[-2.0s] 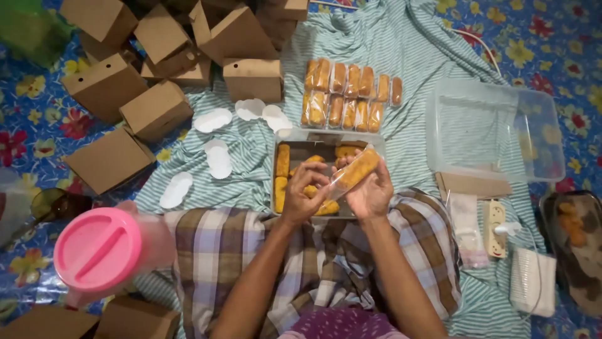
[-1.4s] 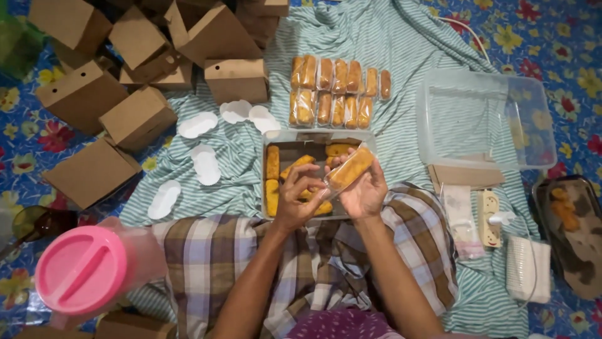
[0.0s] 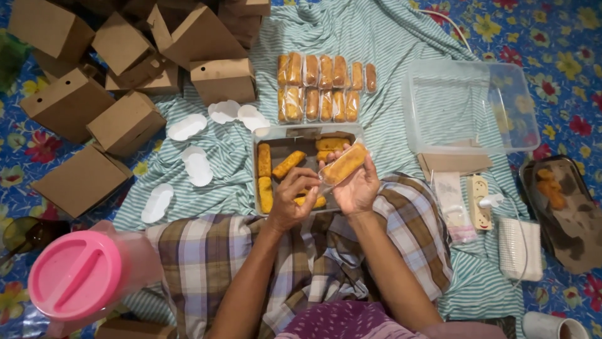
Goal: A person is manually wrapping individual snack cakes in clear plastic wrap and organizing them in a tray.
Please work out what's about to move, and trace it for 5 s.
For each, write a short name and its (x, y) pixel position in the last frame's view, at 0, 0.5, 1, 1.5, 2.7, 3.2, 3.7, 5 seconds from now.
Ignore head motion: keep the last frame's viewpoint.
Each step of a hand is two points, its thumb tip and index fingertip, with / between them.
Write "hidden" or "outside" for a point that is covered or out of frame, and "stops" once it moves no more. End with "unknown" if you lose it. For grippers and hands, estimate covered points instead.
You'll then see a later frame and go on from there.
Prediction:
snack cake in clear plastic wrapper: (344, 165) (343, 165) (345, 167) (345, 169) (343, 171) (337, 179) (335, 186) (352, 169)
left hand: (317, 186)/(320, 183) (328, 193)/(321, 184) (320, 185)/(321, 186) (322, 185)/(314, 180) (325, 191)/(320, 186) (326, 194)/(321, 190) (323, 199)/(325, 197) (320, 192)/(318, 171)
right hand: (368, 156)/(346, 144) (366, 157)/(345, 145) (368, 158)/(345, 147) (367, 158)/(345, 149) (360, 158)/(344, 152) (343, 164)/(331, 160) (332, 172)/(321, 174) (342, 191)/(348, 160)

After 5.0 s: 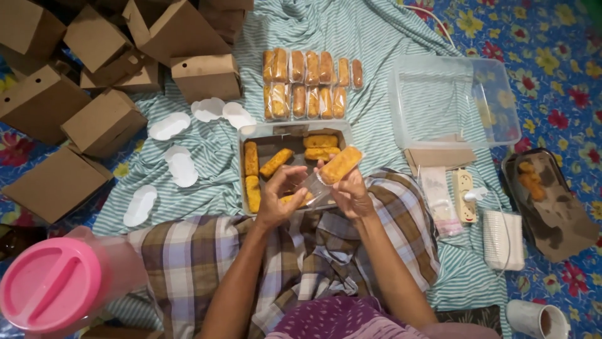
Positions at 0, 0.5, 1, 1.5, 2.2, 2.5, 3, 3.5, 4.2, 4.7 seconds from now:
left hand: (308, 189)/(305, 168) (309, 187)/(306, 176) (311, 188)/(304, 180) (308, 186)/(304, 185) (308, 187)/(306, 189) (312, 189)/(309, 188) (314, 210)/(314, 189) (312, 189)/(312, 190) (316, 188)/(312, 187) (320, 191)/(316, 181)
right hand: (331, 188)/(335, 156) (319, 198)/(328, 165) (317, 198)/(323, 164) (317, 198)/(323, 166) (315, 195)/(325, 163) (315, 195)/(326, 164) (318, 192)/(326, 162) (331, 183)/(329, 160) (326, 178)/(334, 158) (325, 178)/(329, 155)

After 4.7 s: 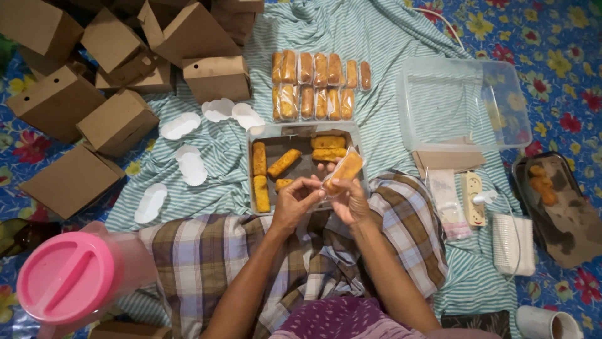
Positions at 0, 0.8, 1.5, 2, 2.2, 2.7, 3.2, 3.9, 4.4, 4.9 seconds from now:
snack cake in clear plastic wrapper: (344, 171) (349, 170) (352, 169) (350, 171) (349, 172) (348, 173) (348, 172) (342, 175) (337, 178) (335, 181)
left hand: (327, 192)/(323, 182) (323, 193)/(317, 181) (332, 200)/(329, 191) (333, 201)/(328, 194) (329, 196)/(326, 192) (329, 195)/(326, 197) (325, 192)/(322, 189) stops
right hand: (332, 180)/(336, 156) (324, 182)/(337, 164) (325, 179)/(341, 161) (324, 180)/(337, 164) (322, 180)/(335, 165) (322, 182)/(335, 168) (322, 182)/(332, 168) (348, 158)/(332, 159) (340, 164)/(325, 169) (330, 173)/(316, 176)

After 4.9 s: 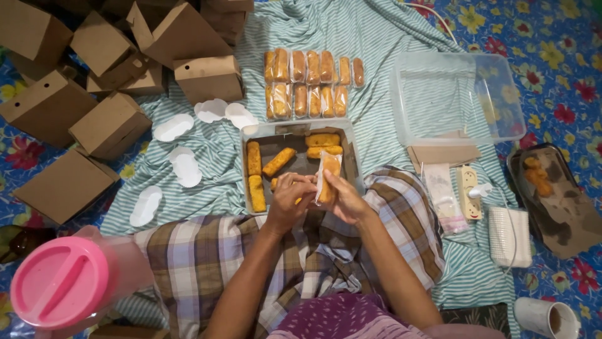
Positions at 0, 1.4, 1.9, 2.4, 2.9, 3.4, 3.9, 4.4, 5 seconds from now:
snack cake in clear plastic wrapper: (328, 178) (323, 192) (320, 196) (317, 194) (316, 198) (316, 205) (312, 200) (316, 196) (330, 178)
left hand: (317, 190)/(316, 189) (321, 199)/(305, 182) (309, 181)/(304, 169) (313, 188)/(306, 174) (309, 187)/(311, 169) (308, 194)/(304, 187) (298, 181)/(298, 176) (302, 187)/(305, 178) (307, 186)/(309, 183)
right hand: (323, 170)/(310, 174) (309, 219)/(308, 194) (311, 223)/(308, 203) (312, 217)/(310, 184) (312, 222)/(311, 174) (311, 230)/(307, 172) (307, 230)/(302, 197) (303, 226)/(303, 198) (324, 174)/(321, 174)

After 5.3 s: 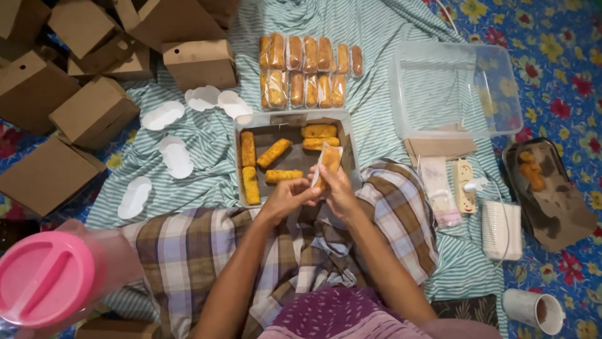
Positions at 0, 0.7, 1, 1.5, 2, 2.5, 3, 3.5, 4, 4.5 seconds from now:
snack cake in clear plastic wrapper: (327, 167) (312, 163) (313, 160) (314, 163) (314, 165) (305, 177) (305, 183) (310, 192) (310, 201) (313, 199)
left hand: (320, 189)/(319, 187) (313, 183)/(309, 172) (314, 182)/(310, 172) (315, 185)/(311, 176) (315, 184)/(311, 172) (295, 164)/(294, 156) (287, 163)/(287, 160) (286, 163)/(288, 159) (297, 174)/(303, 163) (288, 168)/(291, 165)
right hand: (323, 163)/(318, 164) (331, 163)/(336, 151) (316, 182)/(322, 163) (315, 182)/(320, 165) (314, 182)/(319, 165) (306, 191)/(310, 171) (312, 195)/(310, 178) (320, 205)/(316, 186) (322, 211)/(313, 194) (327, 209)/(319, 192)

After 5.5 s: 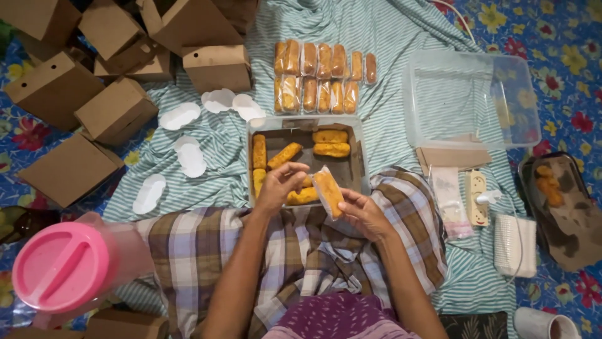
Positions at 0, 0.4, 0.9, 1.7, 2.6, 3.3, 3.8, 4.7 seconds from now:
snack cake in clear plastic wrapper: (328, 193) (324, 193) (358, 144) (365, 66) (358, 63) stops
left hand: (305, 175)/(306, 167) (293, 167)/(296, 164) (297, 171)/(297, 169) (302, 164)/(303, 162) (301, 158)/(303, 160) (302, 158)/(304, 160) (303, 160)/(301, 166) (303, 169)/(300, 171)
right hand: (338, 205)/(333, 190) (334, 206)/(330, 190) (361, 158)/(366, 145) (365, 68)/(373, 65) (359, 65)/(365, 60) (354, 68)/(363, 51) (370, 106)/(373, 98) (372, 156)/(373, 150)

